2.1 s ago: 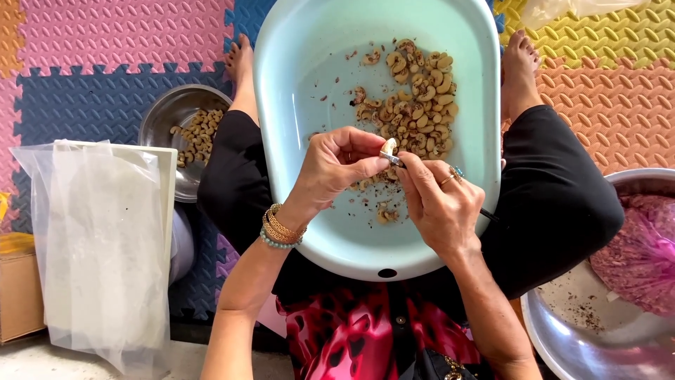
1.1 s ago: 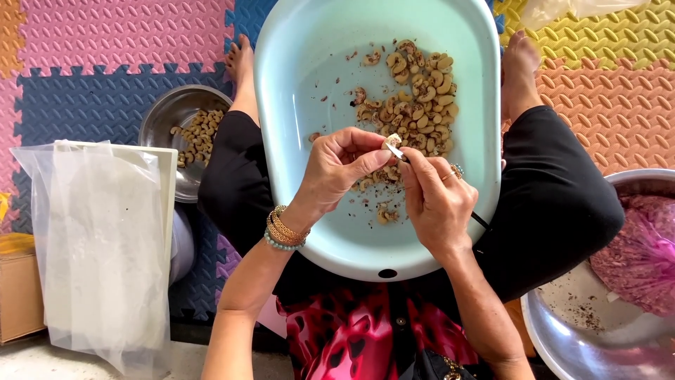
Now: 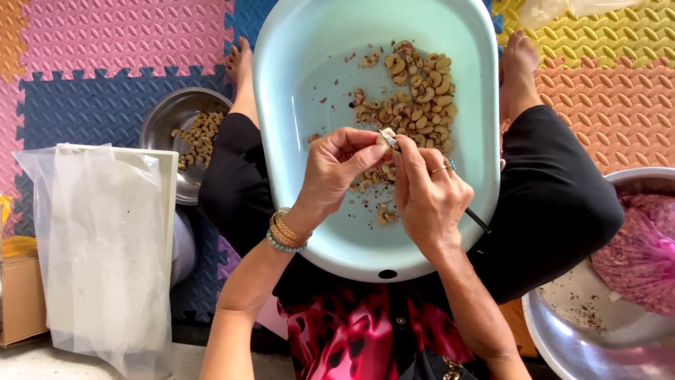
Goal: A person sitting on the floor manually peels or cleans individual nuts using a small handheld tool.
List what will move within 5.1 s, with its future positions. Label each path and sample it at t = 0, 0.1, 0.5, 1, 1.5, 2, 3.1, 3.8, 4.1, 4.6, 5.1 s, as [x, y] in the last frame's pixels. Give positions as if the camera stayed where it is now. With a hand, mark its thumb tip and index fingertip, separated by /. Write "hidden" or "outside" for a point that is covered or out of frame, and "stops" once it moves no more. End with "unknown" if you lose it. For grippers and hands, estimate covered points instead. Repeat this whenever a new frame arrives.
small peeling knife with black handle: [394, 145] [394, 145] [407, 141] [402, 143] [402, 143] [399, 143] [397, 147] [397, 142] [391, 137] [405, 136] [396, 140]
right hand: [401, 152]/[399, 137] [401, 153]/[400, 136] [416, 148]/[406, 142] [415, 147]/[401, 152] [415, 148]/[399, 150] [410, 148]/[396, 153] [407, 155]/[401, 141] [403, 149]/[404, 139] [400, 145]/[399, 132] [415, 145]/[412, 134] [402, 147]/[403, 135]

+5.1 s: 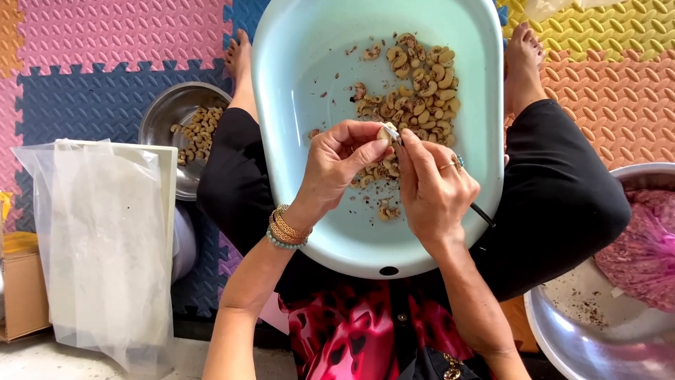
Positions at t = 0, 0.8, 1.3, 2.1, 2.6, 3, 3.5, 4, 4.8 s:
small peeling knife with black handle: [397, 137] [415, 146] [400, 146] [403, 148] [402, 136] [444, 128] [433, 130] [427, 134] [410, 152]
pale cashew nut: [386, 132] [388, 138] [389, 138] [387, 142] [393, 143] [152, 118] hidden hidden hidden
left hand: [386, 143]/[384, 127] [376, 141]/[385, 122] [383, 146]/[384, 127] [387, 154]/[382, 139] [387, 156]/[388, 144] [164, 129]/[133, 122] [199, 99]/[191, 86] [344, 137]/[351, 140] [378, 154]/[387, 135]
right hand: [403, 144]/[405, 132] [422, 148]/[415, 138] [410, 154]/[409, 141] [413, 156]/[410, 146] [414, 144]/[411, 133] [450, 146]/[443, 133] [443, 145]/[434, 135] [436, 145]/[428, 136] [416, 158]/[410, 146]

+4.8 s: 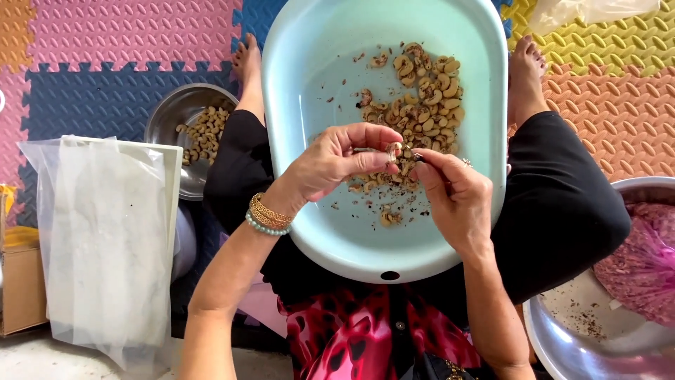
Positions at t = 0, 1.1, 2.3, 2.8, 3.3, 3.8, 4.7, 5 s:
small peeling knife with black handle: [416, 157] [438, 154] [432, 157] [411, 184] [409, 183] [406, 182] [406, 178] [410, 177]
cashew nut with brown skin patches: [394, 151] [426, 225] [406, 169] [395, 171] stops
left hand: [384, 158]/[394, 140] [399, 163]/[407, 158] [406, 185]/[411, 161] [395, 189]/[396, 161] [393, 189]/[397, 160] [391, 186]/[396, 159] [387, 184]/[395, 165] [387, 181]/[396, 162]
right hand: [422, 163]/[416, 151] [439, 162]/[434, 150] [421, 166]/[418, 165] [418, 187]/[409, 176] [418, 189]/[408, 177] [419, 186]/[411, 174] [418, 181]/[409, 172] [415, 180]/[403, 173]

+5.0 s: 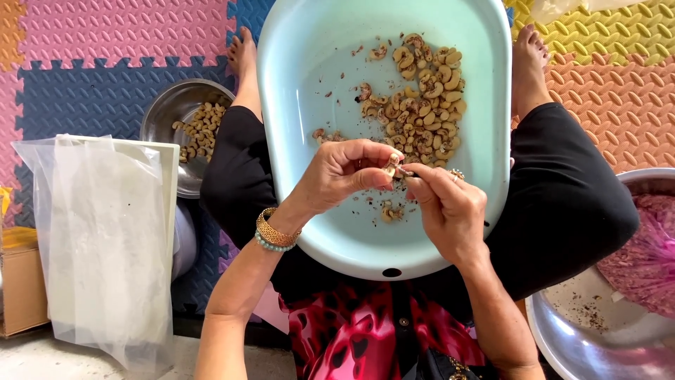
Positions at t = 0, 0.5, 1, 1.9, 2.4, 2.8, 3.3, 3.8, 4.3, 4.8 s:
cashew nut with brown skin patches: [392, 164] [390, 159] [390, 157] [392, 150] [393, 150] [393, 148] [386, 146] [394, 156] stops
left hand: [385, 178]/[394, 158] [379, 169]/[391, 154] [380, 168]/[390, 143] [383, 164]/[389, 139] [385, 165]/[387, 138] [384, 156]/[387, 136] [380, 154]/[385, 130] [387, 175]/[394, 141] [388, 173]/[394, 141] [389, 169]/[389, 145]
right hand: [413, 177]/[402, 169] [412, 172]/[406, 159] [415, 173]/[407, 160] [417, 170]/[410, 155] [417, 171]/[413, 154] [417, 167]/[414, 152] [416, 172]/[409, 157] stops

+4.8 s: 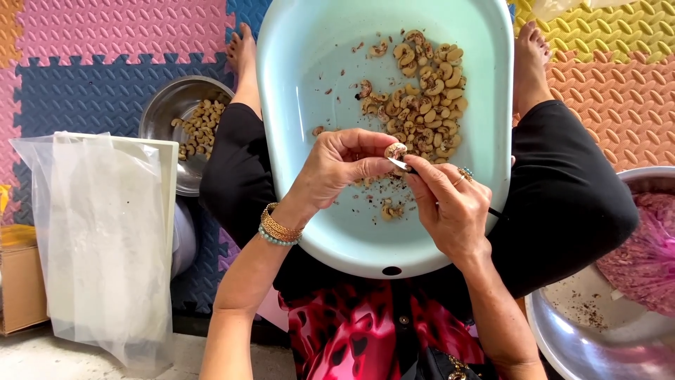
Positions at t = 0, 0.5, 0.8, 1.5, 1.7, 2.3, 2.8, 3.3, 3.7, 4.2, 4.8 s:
small peeling knife with black handle: [404, 166] [404, 159] [403, 162] [412, 140] [406, 156] [408, 140] [402, 160] [401, 154] [408, 150] [401, 157] [401, 157]
left hand: [390, 168]/[391, 143] [392, 165]/[391, 140] [389, 164]/[387, 137] [390, 172]/[389, 147] [391, 163]/[388, 137] [392, 172]/[390, 145] [388, 159]/[387, 134] [389, 159]/[386, 135] [390, 158]/[387, 135] [384, 153]/[384, 132] [387, 157]/[385, 137]
right hand: [415, 171]/[408, 158] [414, 166]/[408, 154] [414, 168]/[408, 157] [423, 149]/[421, 137] [415, 162]/[411, 150] [418, 149]/[416, 135] [409, 165]/[402, 154] [406, 160]/[401, 149] [413, 156]/[406, 143] [410, 162]/[400, 150] [411, 162]/[406, 149]

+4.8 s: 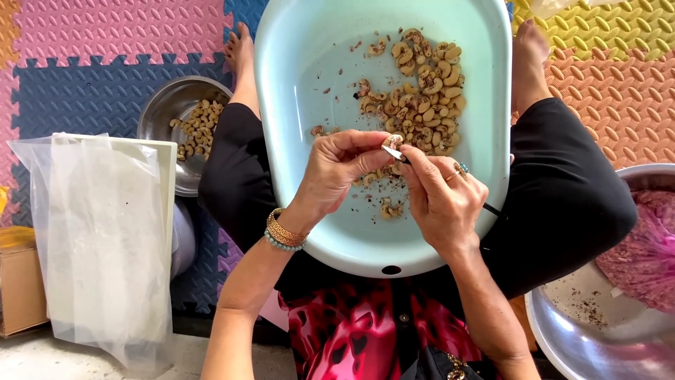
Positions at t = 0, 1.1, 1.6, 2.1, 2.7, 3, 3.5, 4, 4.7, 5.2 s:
right hand: [410, 162]/[405, 149] [408, 157]/[404, 144] [408, 155]/[404, 141] [408, 159]/[401, 143] [406, 149]/[403, 134] [409, 154]/[404, 139] [406, 160]/[398, 148] [404, 154]/[398, 139] stops

